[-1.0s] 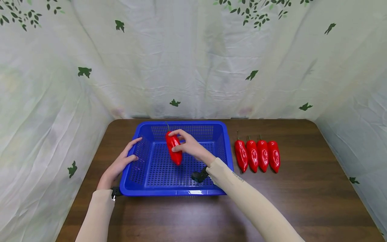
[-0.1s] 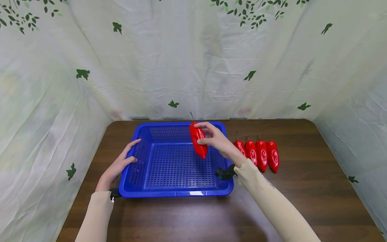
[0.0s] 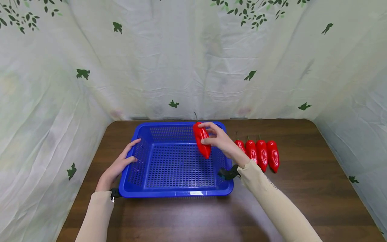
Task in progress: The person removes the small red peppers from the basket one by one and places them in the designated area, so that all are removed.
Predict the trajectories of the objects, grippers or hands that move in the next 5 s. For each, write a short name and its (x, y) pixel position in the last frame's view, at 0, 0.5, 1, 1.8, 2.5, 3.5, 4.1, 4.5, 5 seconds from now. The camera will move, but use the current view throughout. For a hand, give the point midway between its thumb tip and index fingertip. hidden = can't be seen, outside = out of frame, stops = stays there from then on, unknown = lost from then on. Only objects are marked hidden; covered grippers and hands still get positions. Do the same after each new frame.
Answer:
small red pepper: (202, 140) (215, 140) (225, 140) (239, 139) (256, 140) (274, 142) (284, 145) (289, 149) (287, 155)
right hand: (194, 133) (208, 132) (218, 133) (234, 132) (251, 131) (269, 133) (279, 137) (283, 140) (281, 144)

